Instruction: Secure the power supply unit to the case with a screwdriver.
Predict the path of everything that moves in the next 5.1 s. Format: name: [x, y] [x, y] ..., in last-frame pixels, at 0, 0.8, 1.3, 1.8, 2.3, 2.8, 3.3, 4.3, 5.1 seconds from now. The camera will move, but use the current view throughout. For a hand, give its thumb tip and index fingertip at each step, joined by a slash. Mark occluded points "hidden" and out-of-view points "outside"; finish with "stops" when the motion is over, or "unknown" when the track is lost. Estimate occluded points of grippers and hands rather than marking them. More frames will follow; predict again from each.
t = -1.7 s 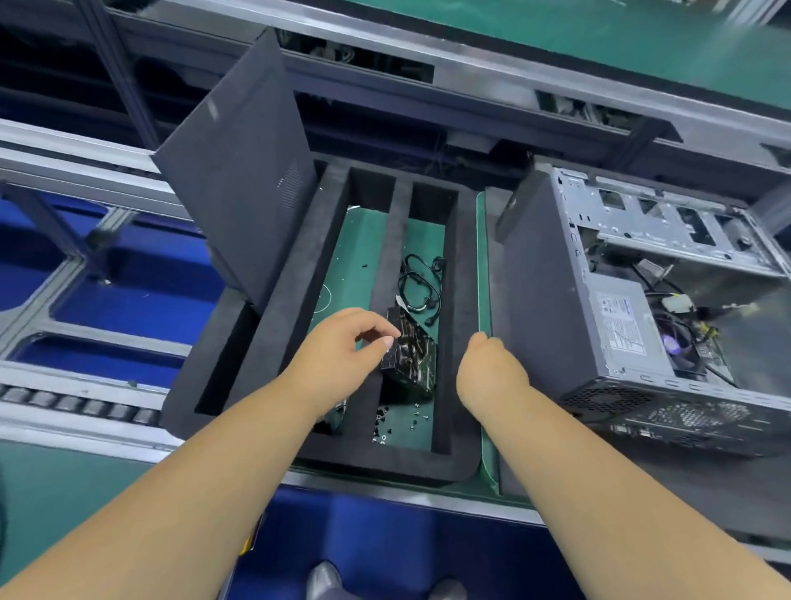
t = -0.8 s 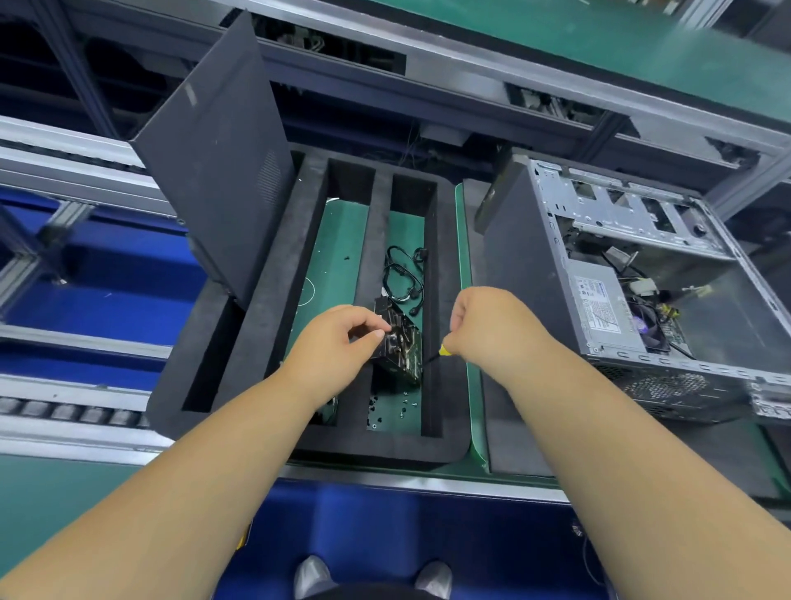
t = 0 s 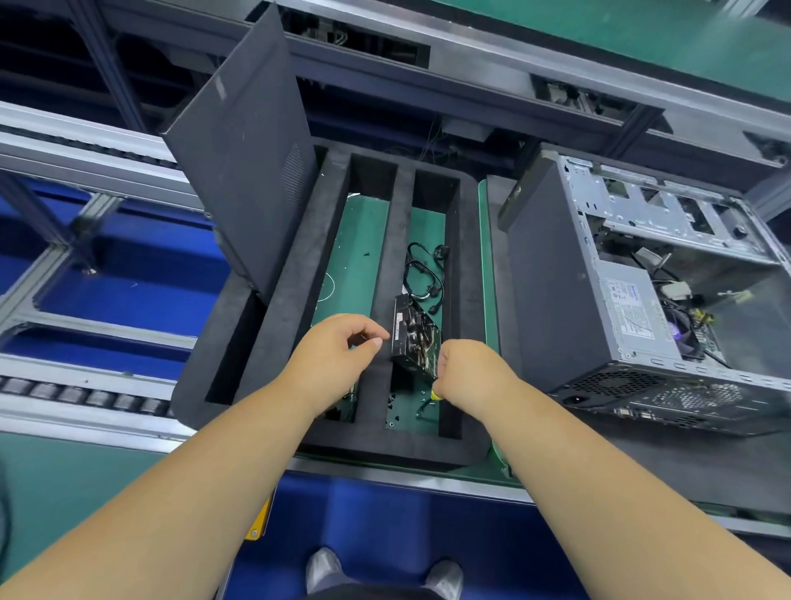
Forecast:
yellow and black screwdriver: [435, 396] [454, 290] [464, 283] [554, 309] outside outside outside [742, 468] [717, 463]
small metal screw: [415, 417] [397, 311] [404, 299] [469, 312] [692, 384] [759, 441] [750, 396] [720, 400] [709, 393]
left hand: [377, 339]/[390, 337] [384, 307]/[407, 305] [393, 299]/[403, 299] [457, 299]/[461, 307] [646, 364]/[650, 370] [705, 404]/[706, 409] [712, 365]/[721, 379] [655, 395]/[686, 344] [655, 385]/[679, 348]
right hand: [445, 385]/[444, 376] [463, 280]/[474, 276] [477, 273]/[486, 270] [569, 297]/[583, 299] outside outside outside [753, 465]/[732, 497] [717, 456]/[704, 485]

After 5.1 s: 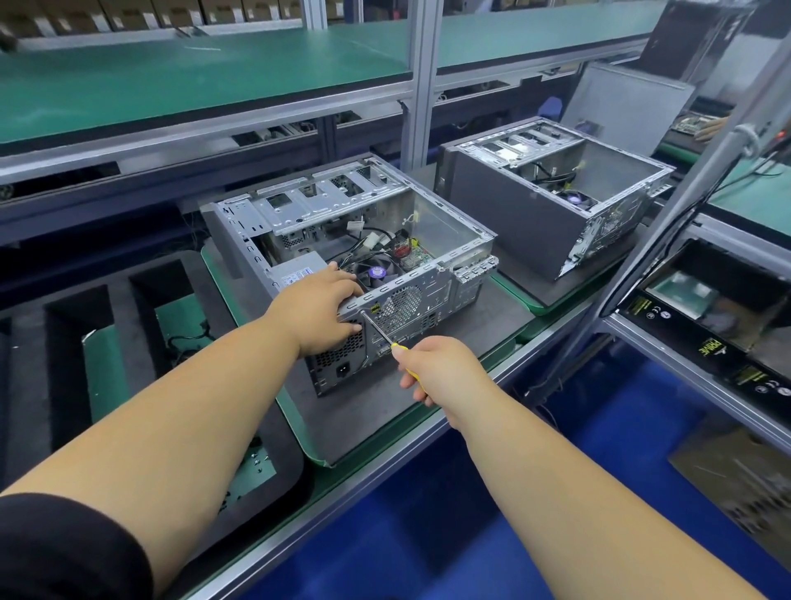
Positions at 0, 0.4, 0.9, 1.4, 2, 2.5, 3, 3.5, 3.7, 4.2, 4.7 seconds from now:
left hand: [360, 323]/[361, 287] [361, 323]/[360, 288] [361, 322]/[360, 289] [361, 322]/[360, 290] [366, 326]/[362, 283] [349, 330]/[337, 257] stops
right hand: [395, 346]/[401, 370] [392, 344]/[395, 369] [405, 337]/[395, 372] [406, 337]/[424, 358] [388, 350]/[414, 368] [394, 338]/[418, 362] [374, 359]/[390, 377] [393, 341]/[385, 377] [387, 349]/[410, 369] [388, 333]/[391, 369] [392, 332]/[394, 368]

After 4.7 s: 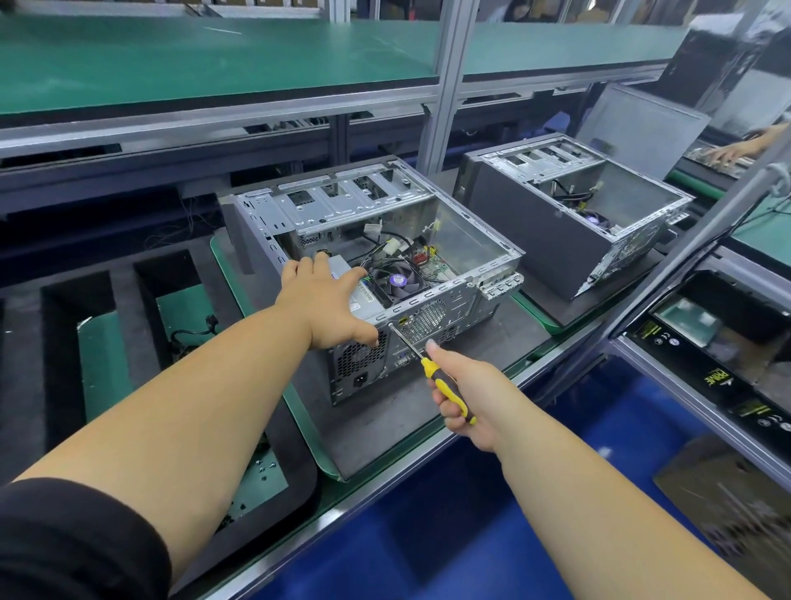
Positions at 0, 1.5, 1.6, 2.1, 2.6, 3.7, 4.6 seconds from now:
right hand: [423, 349]/[424, 386] [441, 349]/[435, 384] [439, 349]/[428, 388] [438, 354]/[430, 388] [440, 356]/[446, 385] [423, 362]/[444, 388] [425, 358]/[432, 385]

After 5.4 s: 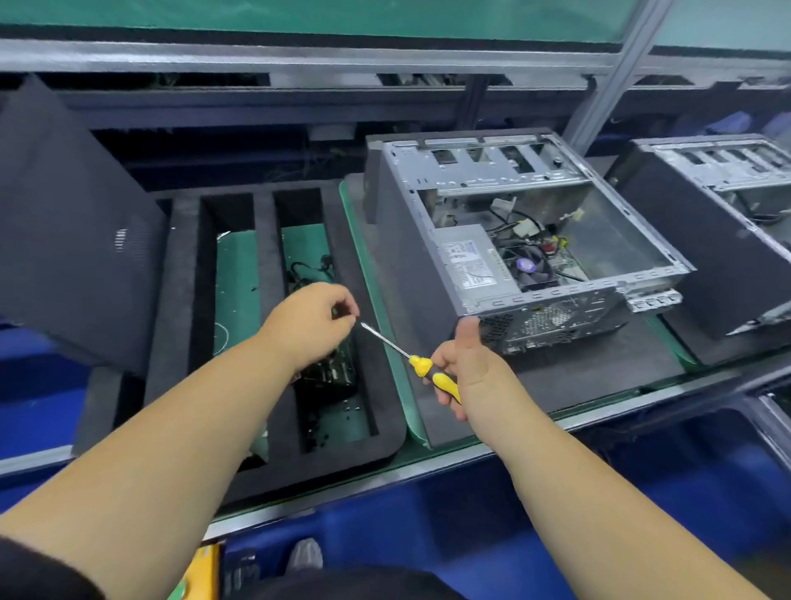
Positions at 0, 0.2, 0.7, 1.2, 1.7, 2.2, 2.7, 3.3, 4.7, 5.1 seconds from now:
yellow and black screwdriver: [420, 365] [389, 351] [370, 378] [355, 379] [354, 364] [372, 300] [378, 280] [509, 336] [566, 428] [547, 397]
small metal screw: hidden hidden hidden hidden hidden [335, 318] [338, 294] [430, 335] [484, 386] [509, 333]
left hand: [349, 317]/[355, 319] [322, 346]/[329, 342] [286, 344]/[295, 341] [272, 335]/[286, 340] [300, 338]/[310, 335] [327, 311]/[338, 318] [341, 304]/[349, 297] [414, 330]/[420, 327] [471, 374]/[464, 375] [501, 322]/[486, 293]
right hand: [453, 315]/[426, 386] [398, 377]/[396, 367] [359, 380]/[367, 379] [346, 380]/[355, 377] [350, 354]/[359, 355] [380, 291]/[384, 292] [394, 269]/[393, 273] [539, 325]/[535, 325] [581, 438]/[591, 431] [559, 405]/[549, 412]

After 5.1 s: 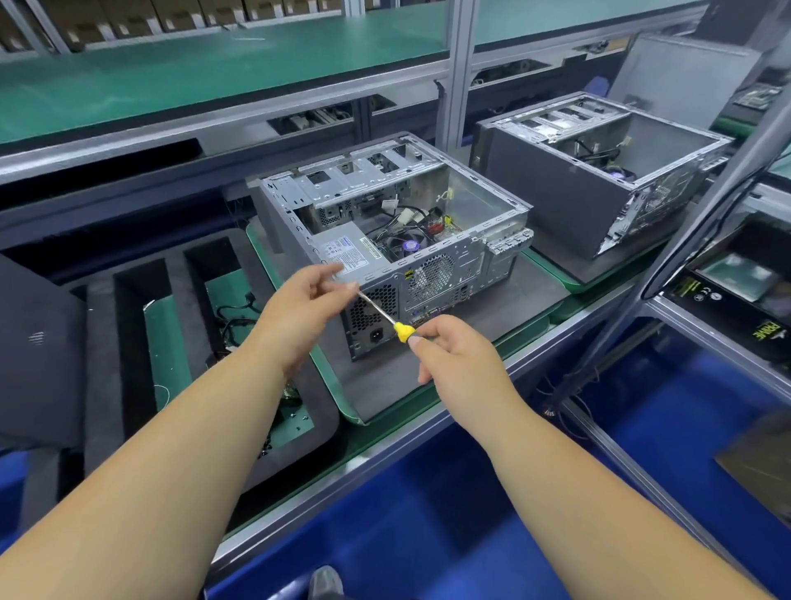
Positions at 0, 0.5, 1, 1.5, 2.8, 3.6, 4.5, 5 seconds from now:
yellow and black screwdriver: [404, 332] [394, 333] [396, 337] [388, 339] stops
left hand: [357, 286]/[349, 270] [365, 320]/[364, 245] [364, 307]/[364, 246] stops
right hand: [415, 335]/[410, 343] [405, 333]/[400, 344] [408, 333]/[390, 351] [397, 334]/[385, 359] [378, 341]/[388, 360] [404, 330]/[387, 360] [387, 342]/[389, 353] [387, 330]/[386, 356]

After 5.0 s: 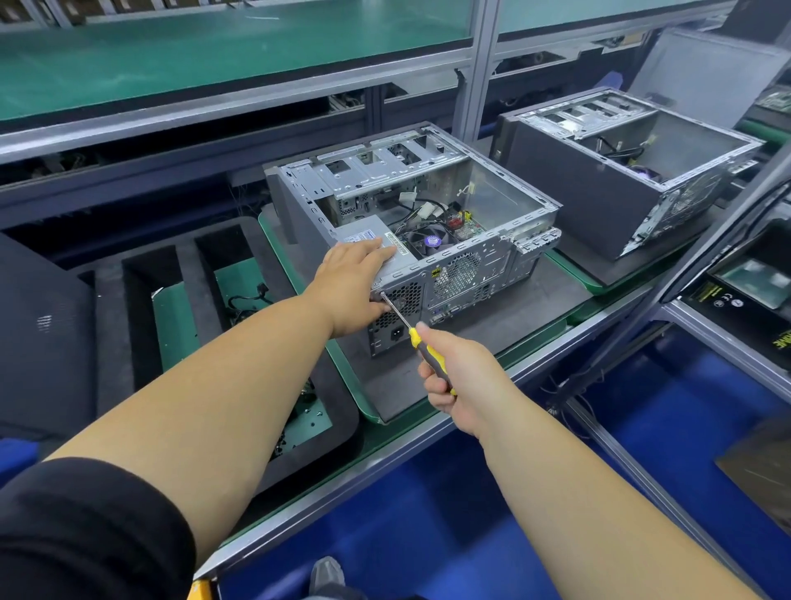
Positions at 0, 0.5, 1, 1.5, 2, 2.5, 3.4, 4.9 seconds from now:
yellow and black screwdriver: [418, 339] [419, 337] [416, 339] [417, 340] [416, 339] [418, 338] [416, 339] [393, 361]
left hand: [387, 305]/[389, 242] [388, 305]/[390, 243] [388, 304]/[390, 242] [388, 304]/[390, 242] [388, 304]/[389, 241] [389, 304]/[389, 241] [388, 304]/[390, 242] [346, 325]/[356, 258]
right hand: [417, 330]/[415, 357] [428, 327]/[412, 360] [427, 329]/[405, 366] [428, 325]/[408, 360] [427, 329]/[411, 360] [421, 330]/[418, 359] [421, 331]/[411, 363] [414, 363]/[410, 369]

